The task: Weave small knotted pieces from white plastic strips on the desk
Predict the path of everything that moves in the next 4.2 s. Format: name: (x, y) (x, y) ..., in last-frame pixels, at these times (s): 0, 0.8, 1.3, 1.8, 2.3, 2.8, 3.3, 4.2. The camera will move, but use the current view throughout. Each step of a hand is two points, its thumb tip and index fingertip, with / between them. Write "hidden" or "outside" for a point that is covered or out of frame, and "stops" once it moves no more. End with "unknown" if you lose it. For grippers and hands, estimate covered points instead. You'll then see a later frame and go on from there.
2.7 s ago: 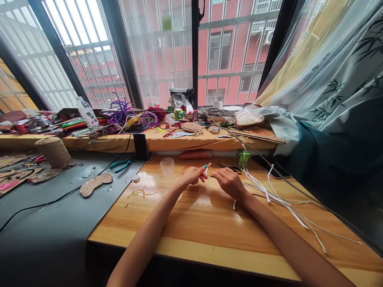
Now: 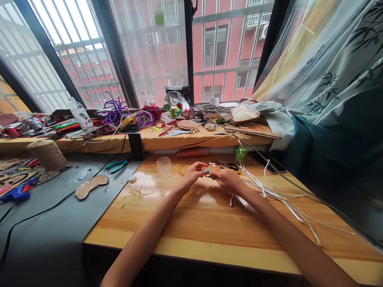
left hand: (209, 172)/(207, 167) (205, 163)/(211, 175) (211, 173)/(213, 179) (208, 173)/(212, 172) (204, 167)/(201, 167) (208, 173)/(206, 169) (209, 175)/(210, 176) (208, 175)/(206, 176)
right hand: (213, 176)/(210, 177) (218, 169)/(218, 171) (216, 169)/(215, 171) (213, 171)/(211, 173) (210, 175)/(211, 177) (216, 172)/(214, 173) stops

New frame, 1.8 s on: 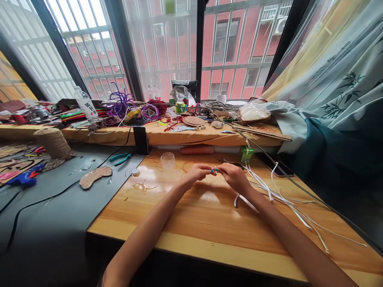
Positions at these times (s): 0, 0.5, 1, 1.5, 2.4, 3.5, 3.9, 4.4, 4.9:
left hand: (214, 172)/(218, 172) (209, 166)/(206, 165) (214, 171)/(212, 168) (214, 174)/(215, 175) (213, 174)/(211, 174) (212, 167)/(214, 176) (211, 166)/(214, 176) (212, 169)/(215, 174) (210, 167)/(213, 171)

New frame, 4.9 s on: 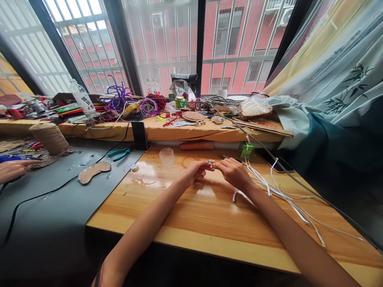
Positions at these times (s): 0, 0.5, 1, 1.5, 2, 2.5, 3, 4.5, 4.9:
small knotted white plastic strip piece: (212, 164) (212, 165) (213, 165) (214, 166) (213, 167) (205, 160) (211, 167) (215, 187) (214, 188)
yellow tweezers: (230, 165) (231, 164) (233, 164) (233, 164) (234, 165) (229, 166) hidden (231, 191) (228, 190)
left hand: (210, 162)/(213, 166) (210, 160)/(212, 165) (213, 163)/(211, 165) (215, 166)/(213, 166) (214, 169)/(214, 167) (207, 159)/(204, 160) (211, 166)/(211, 169) (208, 185)/(208, 192) (208, 185)/(207, 193)
right hand: (219, 167)/(215, 167) (220, 165)/(217, 167) (221, 165)/(218, 165) (220, 165)/(217, 166) (216, 167)/(214, 167) (215, 166)/(214, 164) (213, 167)/(213, 169) (224, 188)/(216, 182) (223, 191)/(215, 185)

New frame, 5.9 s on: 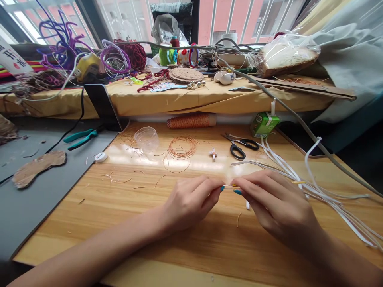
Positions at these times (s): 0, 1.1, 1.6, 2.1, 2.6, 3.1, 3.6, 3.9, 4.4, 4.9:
small knotted white plastic strip piece: (224, 187) (224, 190) (225, 193) (229, 194) (226, 191) (226, 191) (226, 190) (226, 194) (225, 189) (224, 189)
yellow tweezers: (266, 185) (262, 189) (263, 193) (266, 193) (264, 193) stops
left hand: (218, 190)/(224, 186) (215, 192)/(219, 194) (216, 194)/(218, 198) (221, 196)/(229, 196) (219, 194)/(223, 195) (218, 194)/(222, 197) (220, 192)/(225, 196) (223, 192)/(228, 199) (221, 187)/(225, 197) (221, 188)/(222, 197)
right hand: (244, 188)/(232, 185) (243, 189)/(230, 190) (243, 191)/(230, 193) (240, 188)/(229, 197) (241, 192)/(232, 195) (242, 192)/(234, 196) (238, 191)/(232, 199) (235, 193)/(228, 203) (240, 191)/(234, 198) (239, 191)/(234, 200)

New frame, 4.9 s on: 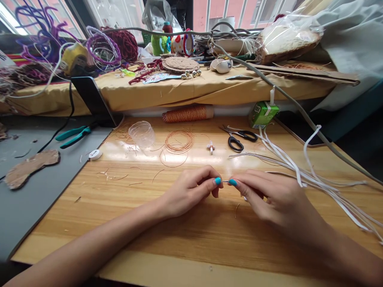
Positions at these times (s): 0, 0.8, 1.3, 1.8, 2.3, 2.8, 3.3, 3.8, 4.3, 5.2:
small knotted white plastic strip piece: (221, 181) (222, 180) (222, 181) (223, 181) (222, 180) (219, 181) (218, 191) (218, 205) (217, 202) (227, 186)
yellow tweezers: (261, 186) (261, 183) (261, 185) (261, 186) (260, 185) (258, 189) (256, 194) (257, 202) (255, 202) (261, 185)
left hand: (218, 180)/(219, 189) (225, 181)/(223, 192) (224, 179)/(224, 190) (222, 180)/(224, 190) (221, 179)/(223, 189) (217, 181)/(215, 197) (215, 195)/(204, 208) (215, 208)/(198, 216) (217, 210)/(202, 219) (222, 191)/(230, 195)
right hand: (236, 183)/(232, 192) (231, 179)/(229, 194) (236, 182)/(230, 189) (236, 182)/(229, 190) (237, 181)/(229, 188) (237, 185)/(229, 187) (240, 191)/(227, 191) (240, 198)/(225, 202) (238, 198)/(222, 200) (242, 184)/(232, 188)

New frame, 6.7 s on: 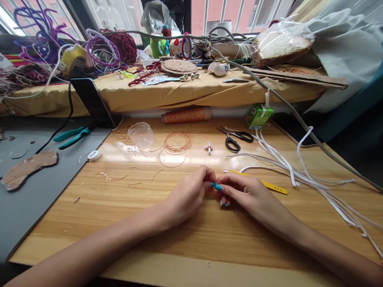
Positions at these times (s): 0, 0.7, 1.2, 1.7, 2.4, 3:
small knotted white plastic strip piece: (215, 184) (214, 185) (213, 187) (205, 172) (208, 153) (207, 152)
left hand: (209, 183)/(214, 185) (209, 188)/(213, 188) (205, 191)/(212, 192) (198, 176)/(204, 175) (209, 150)/(212, 151) (207, 149)/(209, 155)
right hand: (219, 186)/(214, 193) (217, 188)/(212, 194) (216, 190)/(212, 197) (221, 167)/(214, 169) (214, 154)/(212, 152) (215, 155)/(212, 160)

